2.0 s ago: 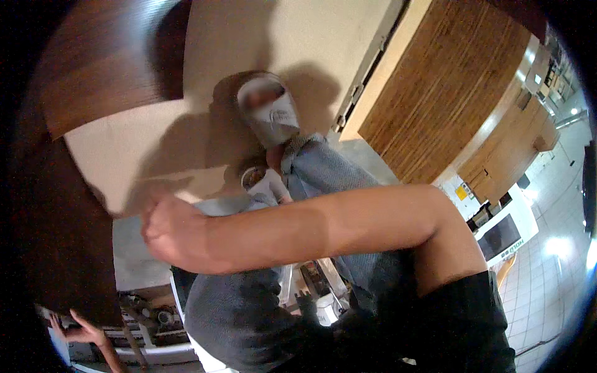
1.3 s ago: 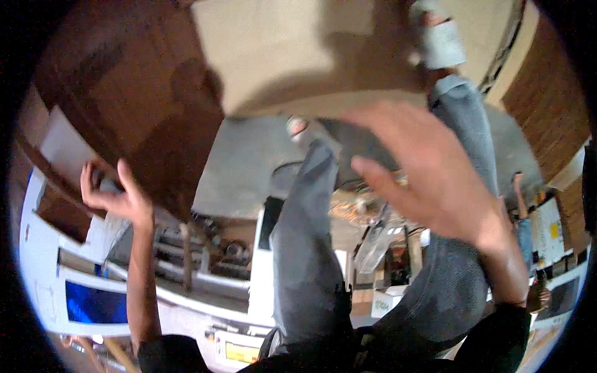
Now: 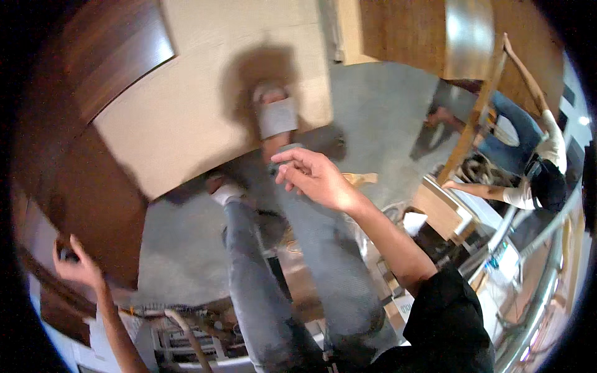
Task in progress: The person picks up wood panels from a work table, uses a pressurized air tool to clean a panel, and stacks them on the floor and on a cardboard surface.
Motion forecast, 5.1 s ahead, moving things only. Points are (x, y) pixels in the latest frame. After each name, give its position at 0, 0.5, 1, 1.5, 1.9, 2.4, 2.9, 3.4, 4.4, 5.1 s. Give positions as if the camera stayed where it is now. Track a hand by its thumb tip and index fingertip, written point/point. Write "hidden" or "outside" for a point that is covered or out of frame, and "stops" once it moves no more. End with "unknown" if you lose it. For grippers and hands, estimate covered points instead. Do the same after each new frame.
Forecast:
left hand: (70, 232)/(60, 234) (71, 223)/(54, 231) (71, 220)/(55, 227) (61, 239)/(49, 241) (59, 300)/(45, 295) unknown
right hand: (286, 168)/(278, 159) (186, 199)/(182, 190) (183, 210)/(176, 205) (182, 192)/(176, 188) (176, 212)/(167, 206) (169, 215)/(163, 209) (169, 214)/(165, 210) (168, 215)/(164, 211) (159, 208)/(154, 199) (156, 209)/(152, 202)

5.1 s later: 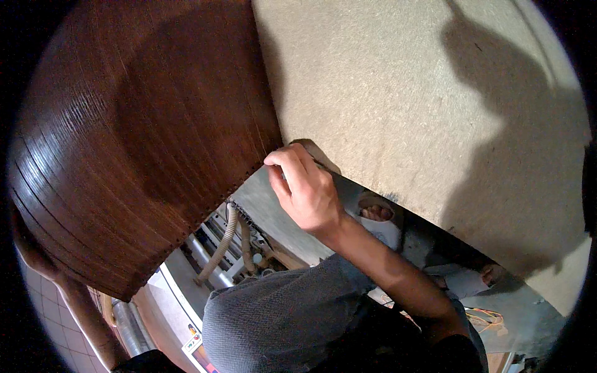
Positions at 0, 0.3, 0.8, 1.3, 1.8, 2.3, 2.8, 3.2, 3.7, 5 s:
right hand: (274, 170)/(274, 155) (274, 169)/(271, 166) (276, 173)/(267, 170) (258, 190)/(265, 176) (253, 188)/(256, 181) (256, 196)/(246, 199) (241, 212)/(248, 204) (233, 212)/(233, 209) (231, 219)/(217, 220) (212, 239)/(195, 247)

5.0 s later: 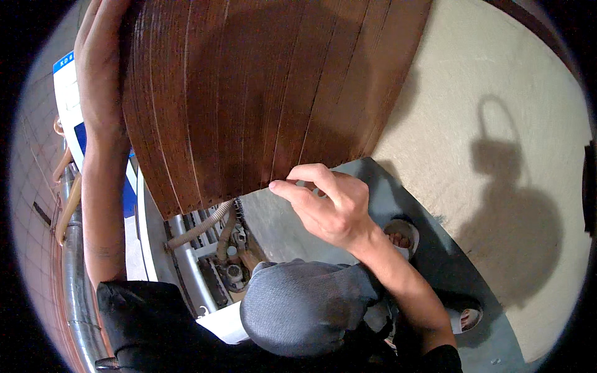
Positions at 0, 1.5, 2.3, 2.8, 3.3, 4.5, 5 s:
right hand: (299, 187)/(288, 184) (273, 199)/(261, 191) (249, 200)/(237, 196) (244, 205)/(226, 197) (167, 164)/(184, 157) unknown

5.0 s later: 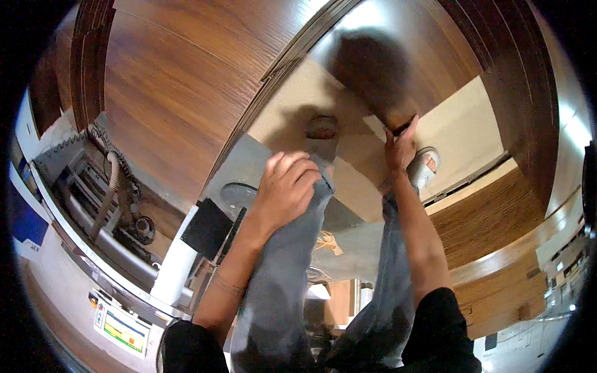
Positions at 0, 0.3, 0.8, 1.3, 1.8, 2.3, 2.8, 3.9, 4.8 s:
dark walnut wood panel: (396, 56) (383, 64) (417, 157) (224, 231) (195, 130) (219, 98) (219, 86) (227, 85) (220, 89)
left hand: (310, 181)/(317, 174) (314, 94)/(308, 102) (405, 202)/(393, 182) (154, 318)/(149, 288) (133, 186)/(131, 178) (195, 169)/(188, 164) (193, 160)/(181, 152) (165, 42)/(147, 27) (175, 8)/outside
right hand: (390, 128)/(418, 117) (409, 115)/(397, 118) (460, 228)/(445, 235) (336, 286)/(336, 261) (238, 163)/(248, 171) (292, 118)/(301, 120) (304, 80)/(311, 83) (276, 84)/(295, 87) (256, 84)/(287, 76)

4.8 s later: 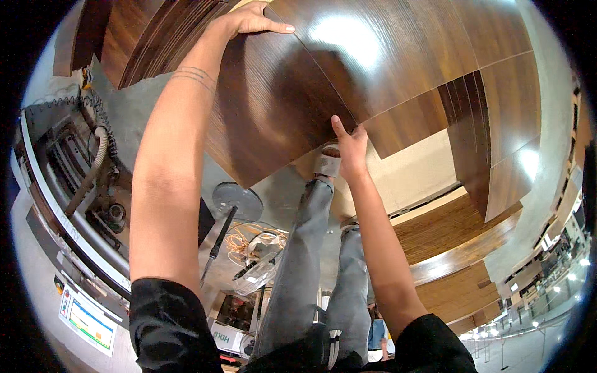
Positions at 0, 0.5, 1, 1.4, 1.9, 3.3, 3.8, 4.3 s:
dark walnut wood panel: (275, 103) (276, 103) (258, 107) (258, 107) (258, 107) hidden hidden hidden
left hand: (291, 33)/(276, 12) (289, 24)/outside (278, 255)/(284, 255) (297, 280)/(298, 278) (279, 276)/(280, 274) (136, 216)/(143, 216) (94, 165)/(100, 160) (32, 151)/(36, 143)
right hand: (334, 116)/(343, 114) (343, 136)/(343, 127) (382, 262)/(378, 262) (395, 269)/(393, 268) (288, 324)/(288, 318) (148, 101)/(156, 103) (102, 64)/(108, 67) (50, 93)/(53, 89)

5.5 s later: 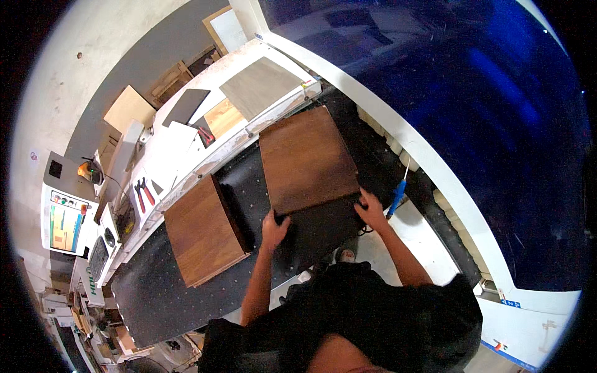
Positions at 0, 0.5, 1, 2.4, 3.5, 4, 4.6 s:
square brown wood panel: (308, 160) (306, 210) (236, 242) (158, 289) (163, 291) stops
square brown wood panel: (203, 230) (203, 230) (203, 230) (203, 230) (209, 233) (205, 259) (289, 217)
left hand: (288, 217)/(275, 207) (283, 257)/(279, 258) (247, 285)/(243, 277) (178, 299)/(178, 297) (206, 278)/(200, 281) (183, 299)/(191, 306) (243, 256)/(243, 252)
right hand: (356, 207)/(363, 189) (362, 222)/(363, 228) (293, 239)/(300, 234) (273, 245)/(273, 238) (249, 239)/(252, 224) (236, 257)/(243, 255) (346, 222)/(347, 218)

